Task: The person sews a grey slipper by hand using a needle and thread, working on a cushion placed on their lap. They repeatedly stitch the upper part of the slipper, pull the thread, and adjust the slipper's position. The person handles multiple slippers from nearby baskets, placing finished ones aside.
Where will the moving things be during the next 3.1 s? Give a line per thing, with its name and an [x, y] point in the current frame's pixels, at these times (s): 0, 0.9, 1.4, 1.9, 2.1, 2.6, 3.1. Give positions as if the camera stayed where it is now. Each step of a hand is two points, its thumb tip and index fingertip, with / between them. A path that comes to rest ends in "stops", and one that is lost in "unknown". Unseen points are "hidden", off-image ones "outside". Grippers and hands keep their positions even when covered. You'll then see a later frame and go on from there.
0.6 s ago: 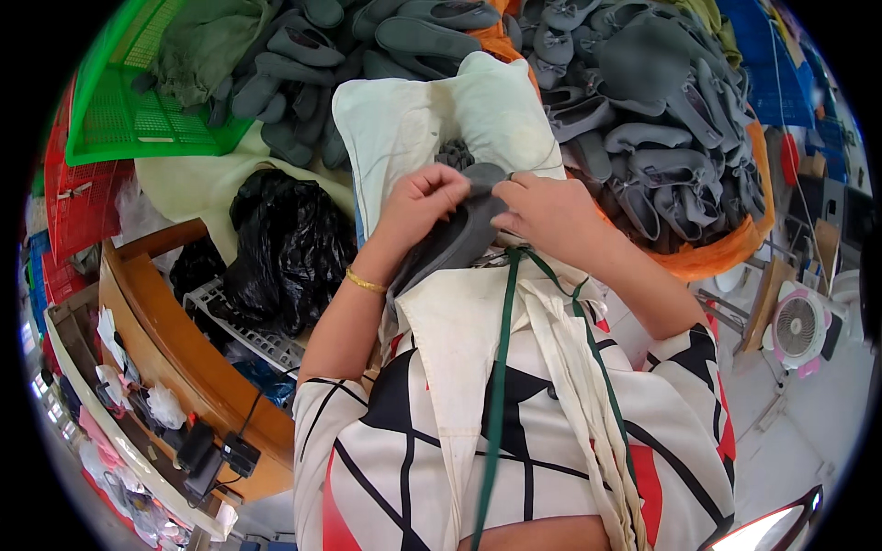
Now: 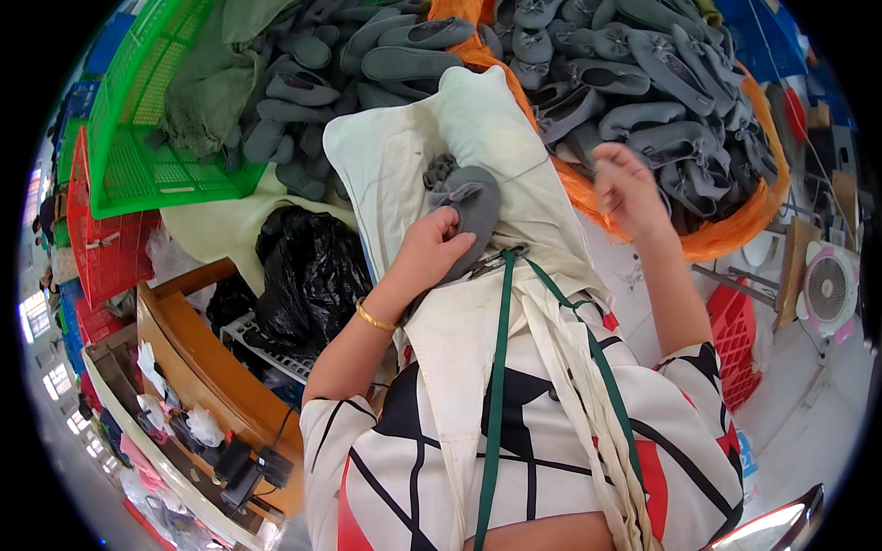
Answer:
grey slipper with bow: [466, 220] [469, 226] [502, 177] [764, 153] [741, 167] stops
needle with dark thread: [595, 168] hidden hidden hidden [682, 151] [559, 164] [524, 191]
left hand: [472, 238]/[460, 234] [470, 244]/[475, 222] [492, 208]/[492, 192] [462, 203]/[461, 202] [447, 199]/[446, 198] [446, 188]/[439, 184] [472, 221]/[456, 224]
right hand: [604, 164]/[597, 158] [519, 219]/[535, 226] [548, 185]/[538, 200] [748, 173]/[739, 168] [694, 154]/[689, 152] [552, 165]/[554, 174] [505, 191]/[515, 193]

